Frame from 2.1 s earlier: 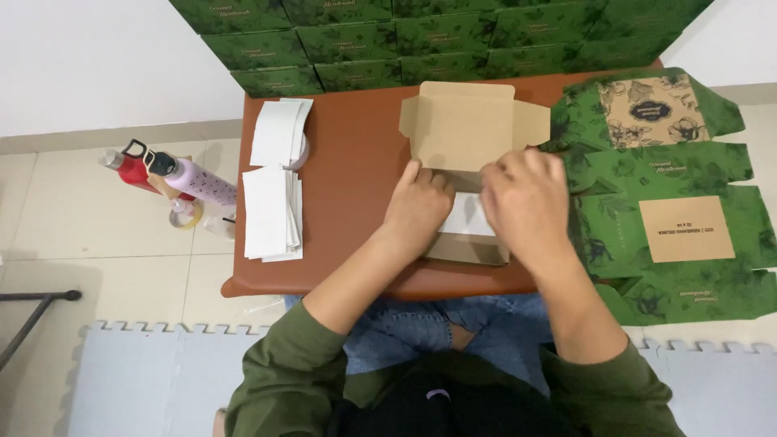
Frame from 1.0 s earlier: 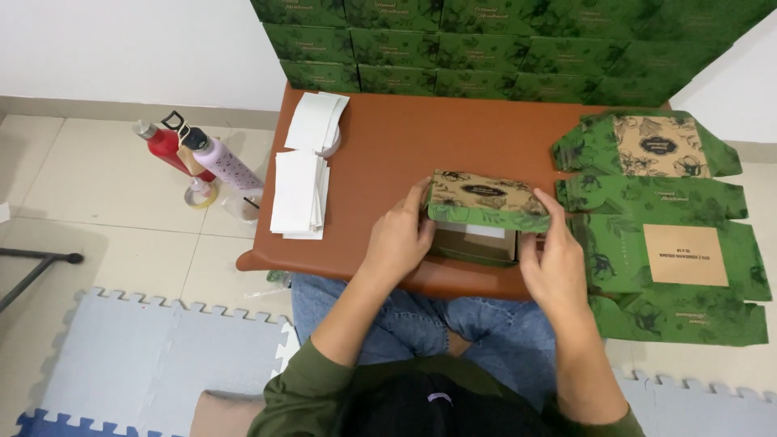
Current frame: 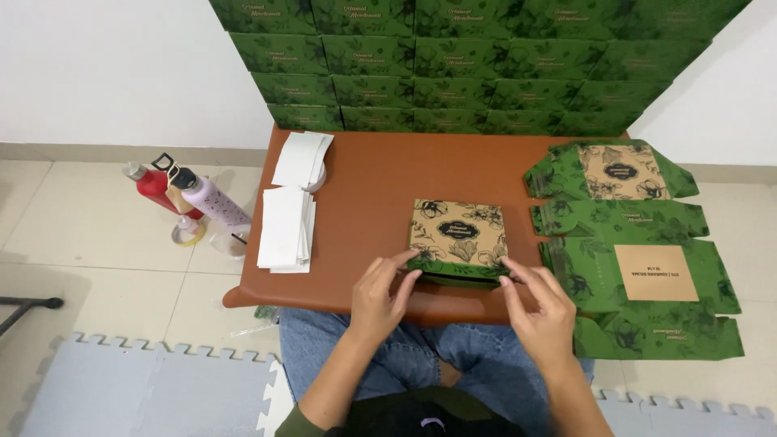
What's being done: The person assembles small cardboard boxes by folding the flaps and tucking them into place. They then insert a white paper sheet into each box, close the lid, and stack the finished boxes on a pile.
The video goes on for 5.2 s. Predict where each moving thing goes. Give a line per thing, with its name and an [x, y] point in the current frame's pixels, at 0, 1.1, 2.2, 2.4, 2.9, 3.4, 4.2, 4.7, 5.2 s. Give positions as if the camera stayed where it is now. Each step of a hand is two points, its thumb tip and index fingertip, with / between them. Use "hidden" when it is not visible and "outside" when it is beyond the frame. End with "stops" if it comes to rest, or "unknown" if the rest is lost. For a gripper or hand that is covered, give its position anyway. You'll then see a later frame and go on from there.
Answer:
green and tan cardboard box: [458, 240] [457, 239] outside outside outside outside hidden hidden hidden
left hand: [418, 273]/[416, 252] [415, 271]/[412, 264] outside outside outside outside [581, 336]/[601, 305] stops
right hand: [504, 280]/[504, 258] [499, 286]/[499, 275] outside outside outside outside [577, 357]/[599, 321] [580, 356]/[598, 319] [584, 357]/[598, 318]

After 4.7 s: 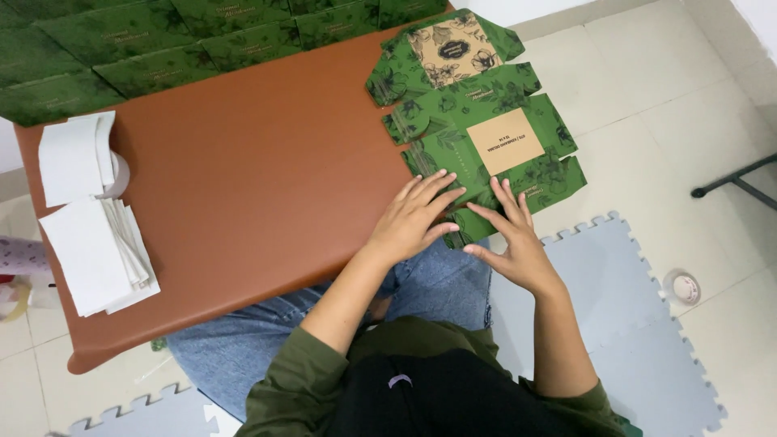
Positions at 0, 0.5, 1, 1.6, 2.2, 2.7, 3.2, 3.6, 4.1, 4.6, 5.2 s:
green and tan foldable cardboard box blank: [489, 119] [489, 119] [489, 119] [491, 121] [517, 91] [452, 68] [334, 182] [315, 181] [306, 177] [306, 164] [315, 179]
left hand: [458, 230]/[462, 193] [459, 229]/[461, 193] [461, 229]/[461, 194] [456, 228]/[462, 193] [459, 225]/[437, 156] [421, 269]/[367, 198] [243, 237]/[261, 210] [221, 232]/[217, 209] [278, 285]/[275, 275] [267, 234]/[258, 220] [300, 307]/[274, 247]
right hand: [461, 248]/[466, 207] [463, 248]/[465, 207] [463, 247]/[465, 206] [494, 228]/[489, 206] [611, 159]/[599, 135] [566, 108]/[566, 107] [382, 259]/[385, 238] [364, 259]/[365, 240] [362, 292]/[373, 288] [284, 278]/[277, 224] [370, 264]/[365, 207]

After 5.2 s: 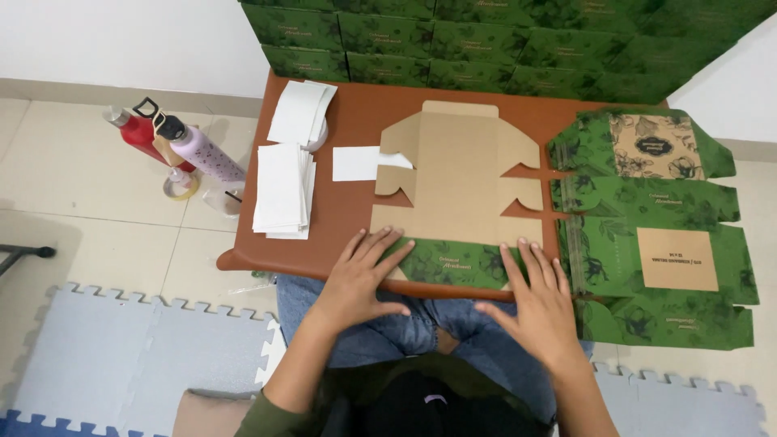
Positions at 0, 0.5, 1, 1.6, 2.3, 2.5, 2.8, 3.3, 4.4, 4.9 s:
green and tan foldable cardboard box blank: [459, 200] [448, 216] [451, 208] [450, 210] [454, 230] [450, 228] [450, 231] [450, 231] [417, 236] [416, 236]
left hand: [408, 306]/[413, 244] [381, 249]/[374, 226] [385, 219]/[370, 189] [387, 217]/[378, 185] [448, 246]/[432, 202] [448, 246]/[435, 201] [448, 249]/[435, 205] [449, 248]/[435, 204] [393, 263]/[387, 233] [394, 261]/[388, 233]
right hand: [482, 301]/[502, 247] [534, 273]/[539, 258] [494, 255]/[486, 236] [453, 240]/[446, 212] [472, 288]/[513, 240] [469, 284]/[495, 237] [480, 221]/[498, 193] [481, 284]/[499, 255] [429, 293]/[436, 243] [412, 278]/[432, 206]

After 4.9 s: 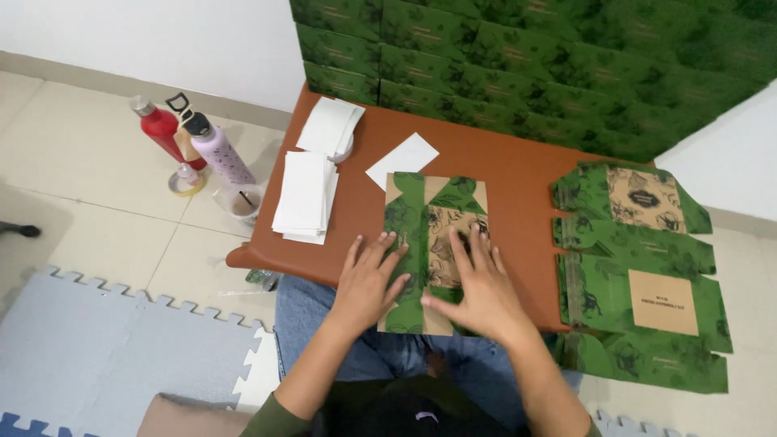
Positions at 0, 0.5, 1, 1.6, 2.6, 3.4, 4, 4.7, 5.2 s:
green and tan foldable cardboard box blank: [435, 252] [465, 205] [462, 194] [470, 209] [466, 207] [461, 200] stops
white paper sheet: [402, 161] [402, 161] [402, 161] [402, 161] [402, 161] [402, 161] [402, 161] [402, 161] [378, 157]
left hand: [410, 274]/[407, 247] [450, 294]/[455, 270] [427, 240]/[432, 224] [426, 301]/[444, 292] [436, 281]/[422, 270] [438, 283]/[429, 261] [435, 286]/[451, 254] [441, 214]/[427, 182] [427, 214]/[385, 168]
right hand: [428, 291]/[452, 227] [529, 155]/[537, 151] [504, 261]/[497, 239] [512, 324]/[530, 300] [493, 292]/[507, 279] [497, 276]/[480, 240] [470, 251]/[473, 226] [474, 228]/[485, 206] [475, 231]/[483, 208]

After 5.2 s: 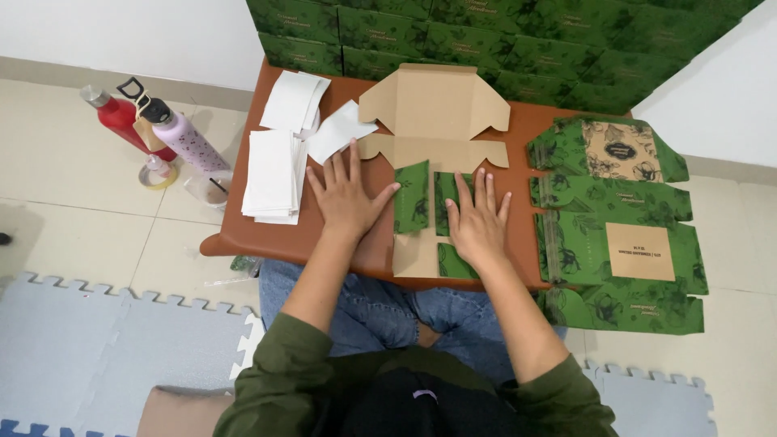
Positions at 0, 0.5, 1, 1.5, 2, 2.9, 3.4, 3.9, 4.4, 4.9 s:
green and tan foldable cardboard box blank: [433, 172] [434, 171] [452, 187] [451, 189] [453, 189] [455, 189] [470, 194] [459, 207] [449, 198] [413, 209]
left hand: [400, 187]/[354, 142] [421, 206]/[402, 171] [447, 229]/[442, 195] [452, 229]/[420, 170] [443, 182]/[437, 164] [443, 142]/[438, 119] [432, 132]/[424, 112] [411, 144]/[399, 131] [395, 153]/[386, 143] [424, 257]/[424, 234]
right hand: [450, 200]/[458, 176] [450, 203]/[457, 176] [468, 210]/[478, 174] [477, 173]/[475, 166] [482, 172]/[477, 158] [480, 136]/[469, 115] [508, 116]/[506, 92] [516, 314]/[511, 262] [487, 299]/[495, 290] [528, 275]/[506, 265]

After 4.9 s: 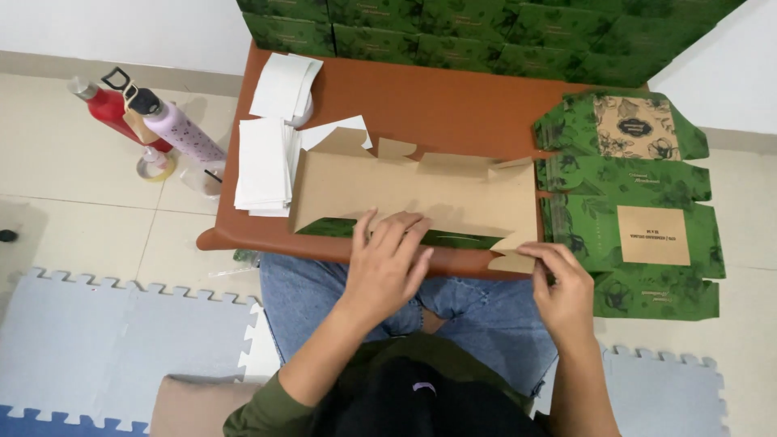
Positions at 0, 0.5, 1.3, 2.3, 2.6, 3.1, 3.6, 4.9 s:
green and tan foldable cardboard box blank: [415, 197] [414, 197] [422, 191] [432, 189] [434, 179] [433, 175] [436, 171] [443, 166]
left hand: [427, 247]/[427, 223] [443, 237]/[441, 237] [470, 254]/[469, 257] [412, 293]/[409, 287] [411, 267]/[410, 265] [417, 247]/[419, 251] [421, 243]/[413, 247] [392, 242]/[387, 215]
right hand: [537, 262]/[514, 252] [504, 248]/[500, 242] [539, 240]/[528, 226] [451, 261]/[445, 250] [433, 243]/[435, 241] [450, 242]/[428, 235] [503, 201]/[495, 185] [495, 210]/[472, 205]

